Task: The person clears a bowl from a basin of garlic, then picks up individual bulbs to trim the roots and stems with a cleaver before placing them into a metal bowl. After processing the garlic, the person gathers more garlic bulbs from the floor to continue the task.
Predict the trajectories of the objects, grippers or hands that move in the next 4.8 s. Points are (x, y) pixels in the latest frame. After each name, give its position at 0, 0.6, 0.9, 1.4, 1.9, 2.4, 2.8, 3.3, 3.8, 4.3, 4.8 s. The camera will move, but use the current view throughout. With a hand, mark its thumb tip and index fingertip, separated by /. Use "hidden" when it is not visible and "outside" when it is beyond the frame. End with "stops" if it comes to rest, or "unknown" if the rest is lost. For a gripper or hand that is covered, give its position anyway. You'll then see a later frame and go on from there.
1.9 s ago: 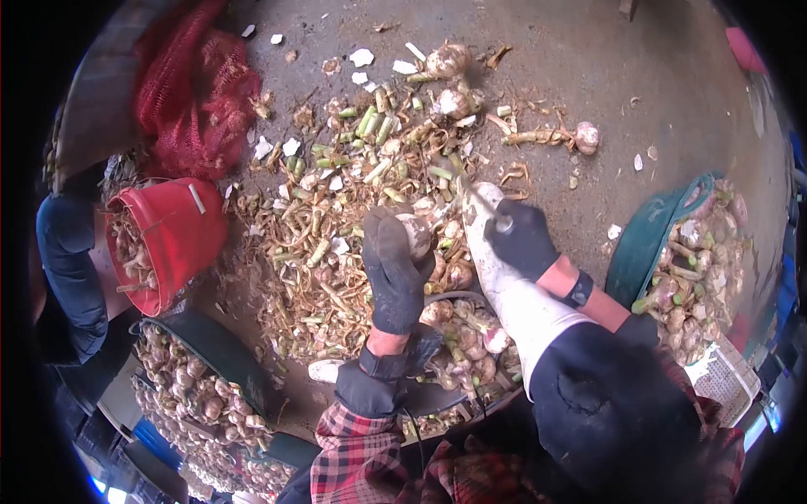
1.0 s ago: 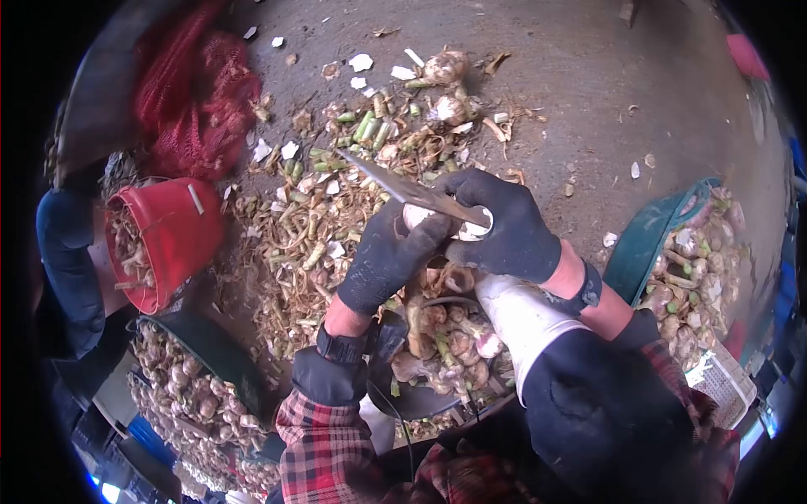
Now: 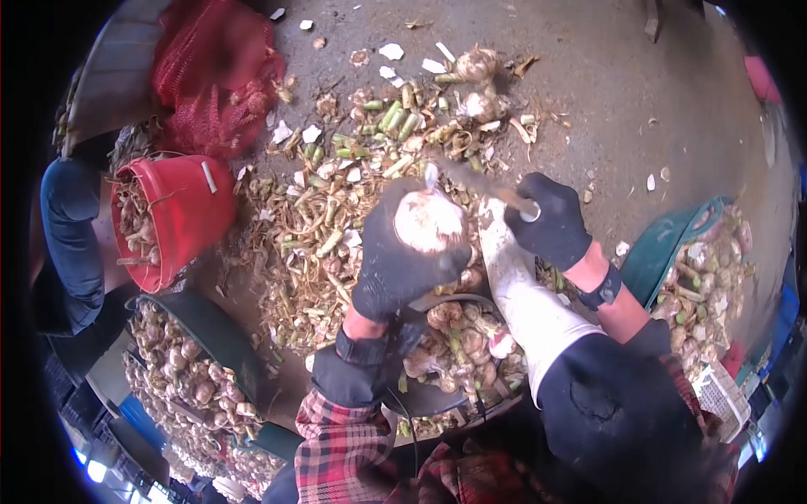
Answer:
cleaver with wooden handle: (485, 188) (502, 157) (484, 155) (507, 162) (523, 163) (472, 76) (465, 116) (471, 149) (446, 212) (491, 149) (509, 140)
garlic bulb with long stem: (427, 220) (352, 184) (394, 184) (474, 251) (441, 277) hidden hidden hidden hidden hidden hidden
garlic bulb with dry stem: (480, 105) (480, 105) (480, 105) (480, 105) (480, 105) (485, 101) (442, 129) (433, 127) (433, 175) (356, 158) (451, 248)
left hand: (467, 244)/(432, 195) (383, 184)/(361, 161) (400, 192)/(404, 166) (484, 272)/(483, 226) (455, 293)/(451, 246) (453, 402)/(470, 383) (461, 165)/(451, 117) (452, 147)/(428, 100) (445, 227)/(433, 197) (394, 160)/(366, 137) (491, 270)/(473, 224)
right hand: (510, 207)/(517, 193) (507, 197)/(510, 198) (477, 201)/(490, 203) (507, 204)/(515, 203) (513, 207)/(520, 203) (473, 114)/(495, 106) (473, 150)/(476, 132) (492, 172)/(504, 163) (482, 207)/(491, 185) (486, 185)/(495, 188) (504, 149)/(512, 155)

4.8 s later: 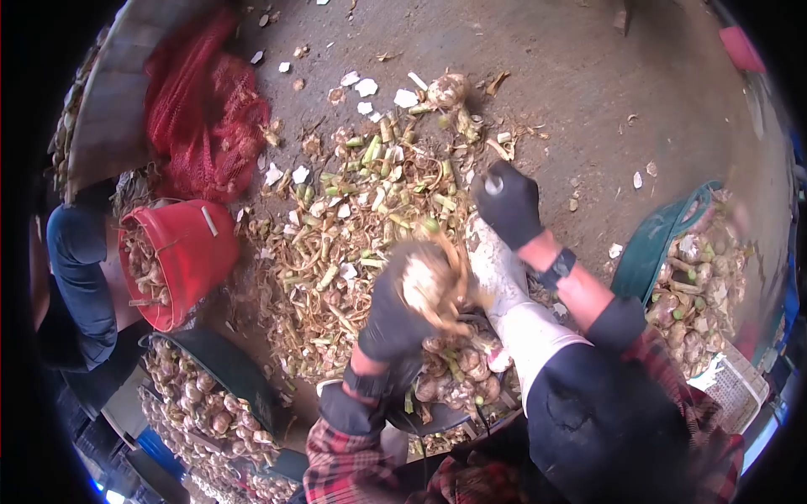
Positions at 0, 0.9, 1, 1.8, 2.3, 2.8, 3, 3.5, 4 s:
cleaver with wooden handle: (482, 164) (423, 209) (424, 221) (421, 255) (415, 250) (430, 190) (435, 175) (474, 172) (504, 177)
garlic bulb with dry stem: (426, 280) (469, 365) stops
large garlic bulb with green stem: (448, 89) (378, 205) (377, 206) (399, 231) (394, 227) (327, 221) (356, 215) (445, 333) (453, 416)
left hand: (467, 295)/(446, 254) (411, 218)/(394, 192) (386, 221)/(357, 197) (422, 263)/(408, 243) (428, 265)/(390, 218) (326, 247)/(327, 215) (341, 240)/(360, 219) (459, 362)/(440, 300) (450, 427)/(468, 421)
right hand: (478, 174)/(487, 179) (437, 253)/(446, 231) (444, 246)/(453, 224) (452, 249)/(452, 224) (446, 248)/(453, 232) (436, 232)/(447, 231) (433, 219)/(444, 220) (498, 201)/(507, 189) (521, 209)/(529, 193)

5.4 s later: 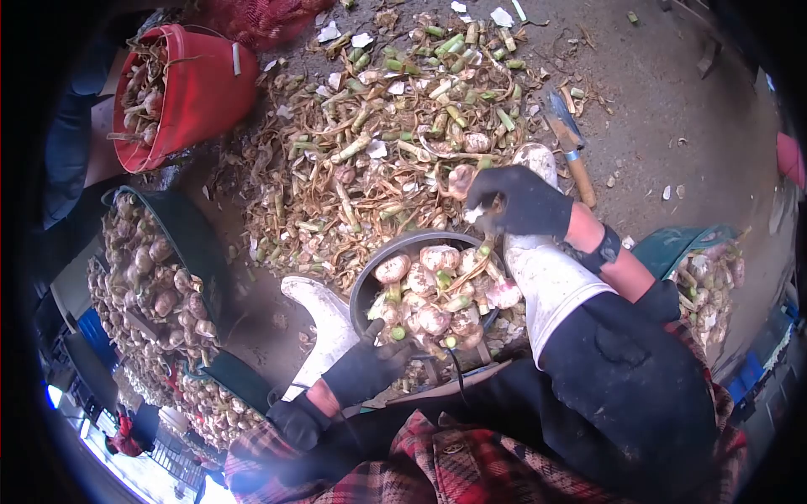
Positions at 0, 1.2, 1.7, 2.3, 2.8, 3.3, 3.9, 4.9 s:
small garlic bulb with thin stem: (477, 142) (477, 142) (491, 132) (475, 99) (440, 118) (124, 117) hidden hidden
small pale garlic bulb: hidden (479, 202) (498, 186) (526, 163) hidden hidden hidden hidden
small brownish garlic bulb: hidden hidden hidden hidden hidden hidden (407, 21) outside
left hand: (391, 373)/(402, 368) (352, 176)/(352, 161) (485, 158)/(495, 152) (496, 104)/(484, 81) (464, 141)/(432, 82) (148, 100)/(111, 107) (345, 180)/(334, 171) (374, 15)/outside
right hand: (486, 228)/(467, 205) (488, 211)/(475, 192) (499, 183)/(497, 178) (523, 173)/(525, 155) (476, 159)/(477, 126) (488, 156)/(488, 131) (500, 167)/(498, 151) (512, 175)/(514, 165)

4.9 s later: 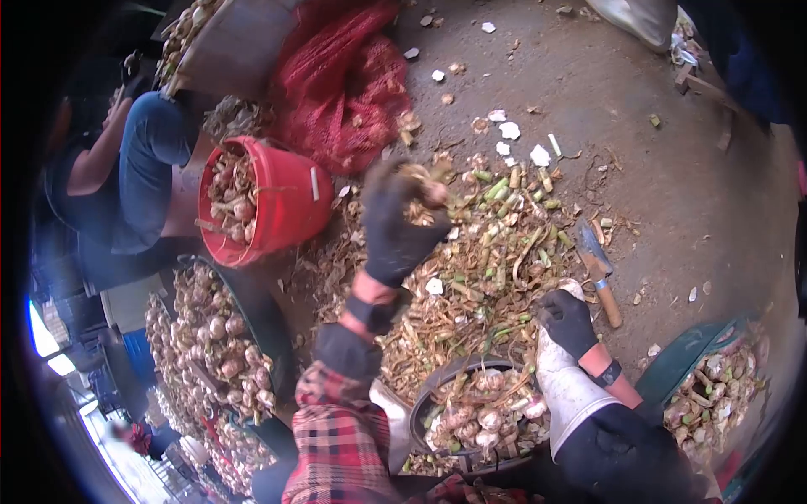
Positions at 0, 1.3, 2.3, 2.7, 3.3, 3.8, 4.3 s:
round metal bowl: (482, 408) (482, 408) (482, 408) (482, 408) (476, 404) (464, 364) (446, 309)
small dirty garlic bulb: hidden (300, 276) (177, 279) hidden hidden hidden hidden
left hand: (431, 202)/(427, 191) (305, 281)/(297, 277) (190, 279)/(173, 271) (354, 320)/(349, 312) (402, 413)/(409, 388) (424, 429)/(421, 435) (352, 325)/(352, 322)
right hand: (542, 312)/(544, 304) (539, 310)/(544, 302) (536, 310)/(542, 304) (539, 310)/(543, 303) (527, 361)/(519, 345) (520, 365)/(517, 356) (510, 278)/(527, 278)

